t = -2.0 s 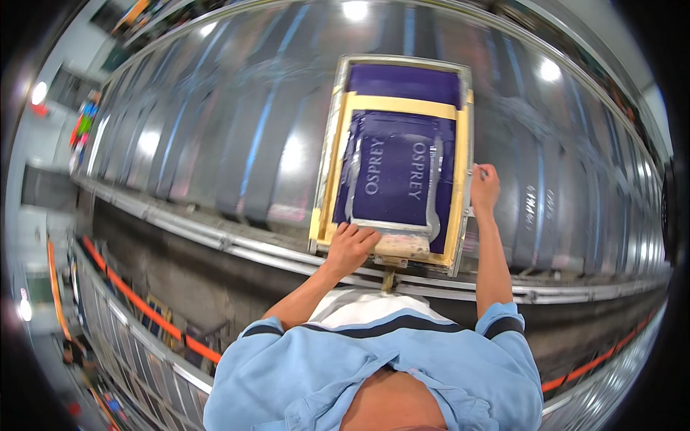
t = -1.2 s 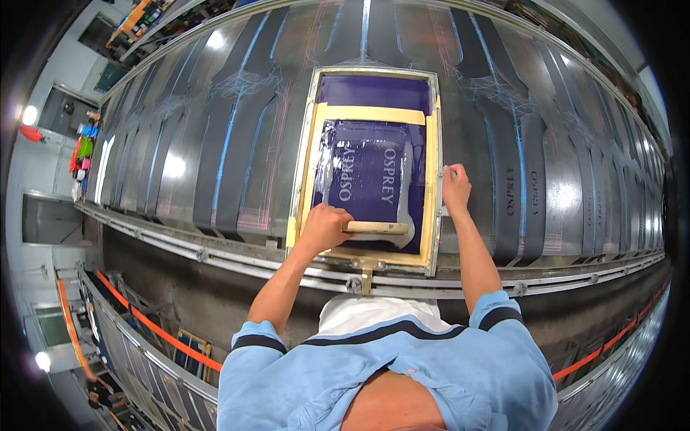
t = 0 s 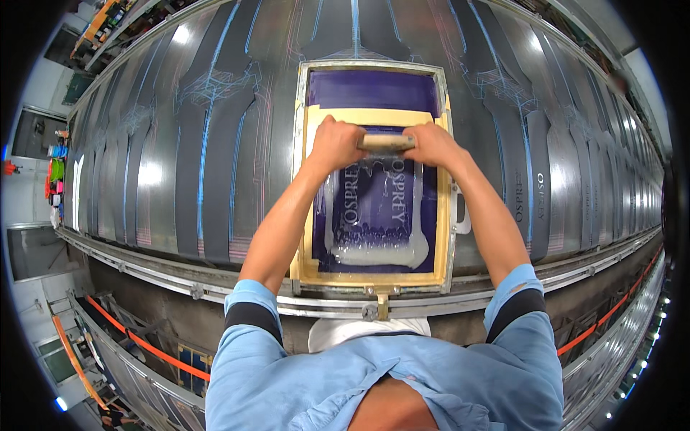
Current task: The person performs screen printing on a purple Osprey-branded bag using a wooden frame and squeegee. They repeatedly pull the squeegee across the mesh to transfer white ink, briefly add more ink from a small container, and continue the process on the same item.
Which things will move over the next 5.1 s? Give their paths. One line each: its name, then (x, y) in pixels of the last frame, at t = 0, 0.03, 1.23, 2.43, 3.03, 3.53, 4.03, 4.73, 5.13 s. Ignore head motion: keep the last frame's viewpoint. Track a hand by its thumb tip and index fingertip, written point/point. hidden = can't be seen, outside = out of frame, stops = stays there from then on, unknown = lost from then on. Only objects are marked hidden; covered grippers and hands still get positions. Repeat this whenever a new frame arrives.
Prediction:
purple Osprey printing screen frame: (373, 172) (373, 172) (373, 172) (375, 175) (377, 170) (250, 184) (224, 185) stops
wooden-handled squeegee: (379, 141) (379, 134) (381, 125) (376, 276) (383, 190) (261, 262) (221, 258) (220, 177) (220, 225)
left hand: (364, 153)/(356, 143) (364, 148)/(356, 137) (365, 139)/(356, 128) (348, 275)/(359, 268) (355, 197)/(361, 191) (247, 270)/(248, 260) (210, 259)/(206, 251) (209, 191)/(206, 180) (208, 232)/(204, 223)
right hand: (406, 154)/(407, 142) (405, 149)/(407, 137) (405, 141)/(409, 131) (460, 171)/(463, 174) (467, 174)/(469, 178) (344, 171)/(351, 171) (294, 180)/(302, 180) (238, 190)/(241, 178) (239, 233)/(240, 221)

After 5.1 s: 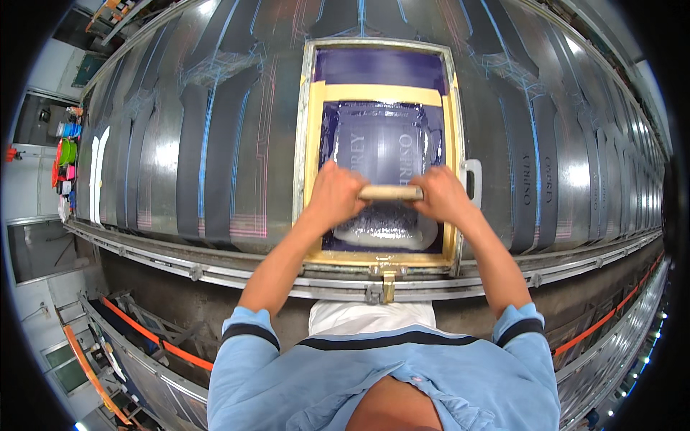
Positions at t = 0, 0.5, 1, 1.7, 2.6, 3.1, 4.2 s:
purple Osprey printing screen frame: (378, 148) (378, 148) (378, 148) (378, 148) (323, 147) (209, 160) (221, 158)
wooden-handled squeegee: (386, 193) (388, 111) (388, 189) (392, 145) (336, 225) (213, 250) (211, 148)
left hand: (366, 202)/(363, 191) (372, 127)/(367, 112) (368, 200)/(366, 187) (373, 159)/(369, 148) (308, 232)/(310, 222) (199, 256)/(198, 245) (201, 161)/(201, 151)
right hand: (412, 202)/(414, 188) (411, 131)/(413, 118) (415, 200)/(416, 185) (413, 161)/(416, 148) (430, 139)/(432, 143) (276, 145)/(283, 146) (228, 158)/(231, 147)

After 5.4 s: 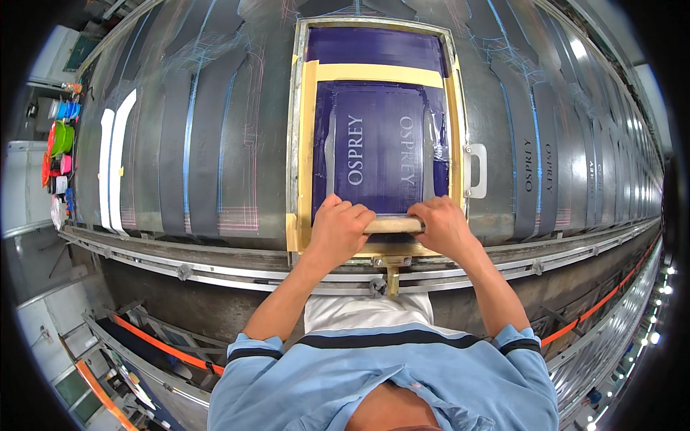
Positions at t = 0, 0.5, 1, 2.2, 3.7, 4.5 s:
purple Osprey printing screen frame: (377, 133) (377, 133) (377, 133) (375, 122) (345, 125) (343, 133)
wooden-handled squeegee: (387, 225) (388, 78) (390, 173) (380, 160) (343, 211) (350, 199)
left hand: (368, 228)/(371, 217) (375, 92)/(371, 77) (371, 181)/(371, 168) (355, 174)/(368, 160) (321, 210)/(343, 202) (327, 204)/(329, 198)
right hand: (414, 224)/(413, 212) (413, 97)/(413, 84) (413, 180)/(414, 165) (476, 136)/(477, 139) (438, 132)/(439, 131) (433, 133)/(437, 132)

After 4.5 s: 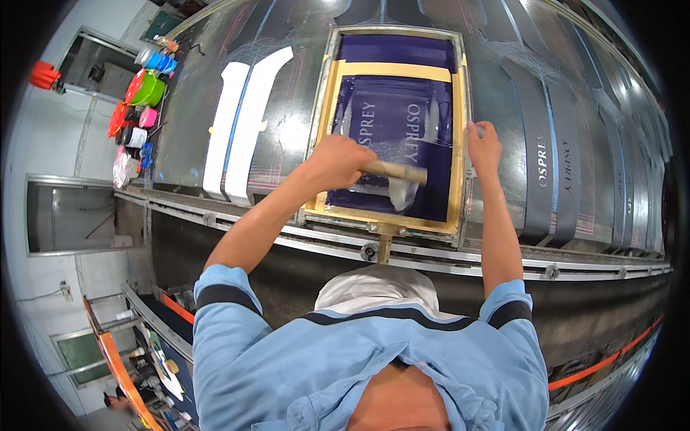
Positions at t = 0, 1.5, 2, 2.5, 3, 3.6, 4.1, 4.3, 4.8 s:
wooden-handled squeegee: (383, 169) (397, 83) (396, 83) (388, 188) (397, 77) (387, 197) (398, 81) (398, 76) (392, 184)
left hand: (360, 171)/(363, 165) (379, 89)/(376, 80) (378, 94)/(375, 84) (364, 189)/(368, 178) (381, 86)/(374, 76) (361, 200)/(367, 190) (380, 90)/(375, 79) (381, 83)/(376, 72) (373, 188)/(372, 176)
right hand: (470, 123)/(476, 126) (422, 97)/(425, 84) (425, 97)/(423, 84) (423, 197)/(418, 181) (424, 90)/(423, 77) (425, 209)/(416, 192) (427, 94)/(425, 81) (423, 88)/(423, 73) (414, 195)/(418, 176)

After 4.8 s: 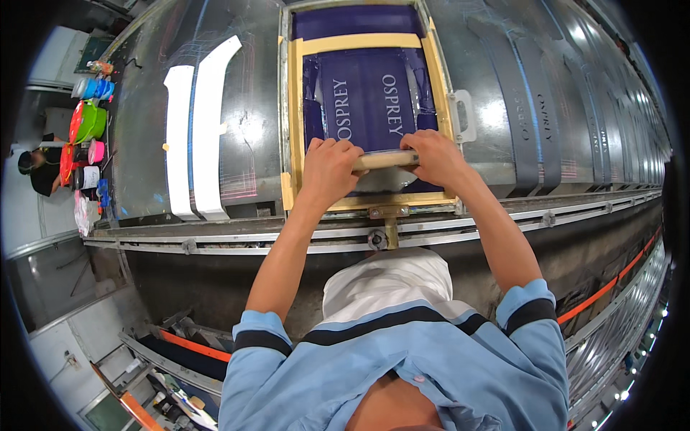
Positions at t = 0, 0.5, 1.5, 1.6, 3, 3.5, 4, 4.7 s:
purple Osprey printing screen frame: (364, 97) (360, 97) (364, 93) (364, 93) (188, 301) outside outside outside
wooden-handled squeegee: (379, 161) (387, 192) (367, 69) (370, 87) (228, 382) outside outside outside
left hand: (360, 169)/(358, 156) (360, 202)/(367, 191) (346, 80)/(352, 75) (346, 96)/(354, 89) (233, 387)/(239, 377) outside outside outside
right hand: (404, 168)/(405, 147) (455, 81)/(458, 86) (462, 88)/(463, 94) (462, 88)/(463, 94) (159, 218)/(156, 208) outside outside outside

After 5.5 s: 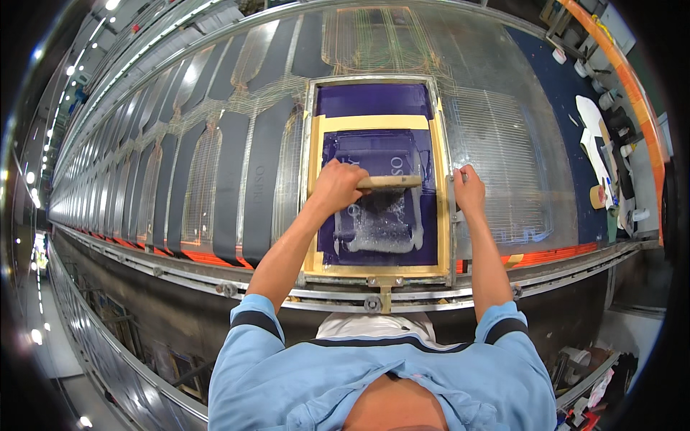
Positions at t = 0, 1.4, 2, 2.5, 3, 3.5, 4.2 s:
wooden-handled squeegee: (382, 182) (379, 145) (381, 208) (372, 123) (375, 232) (381, 225) (365, 222)
left hand: (365, 192)/(362, 180) (366, 160)/(361, 149) (358, 214)/(357, 206) (359, 139)/(352, 128) (352, 238)/(357, 229) (359, 233)/(359, 221) (354, 231)/(344, 222)
right hand: (454, 168)/(458, 170) (401, 160)/(403, 150) (407, 216)/(407, 203) (391, 142)/(394, 129) (394, 240)/(397, 228) (449, 168)/(456, 162) (437, 163)/(439, 160)

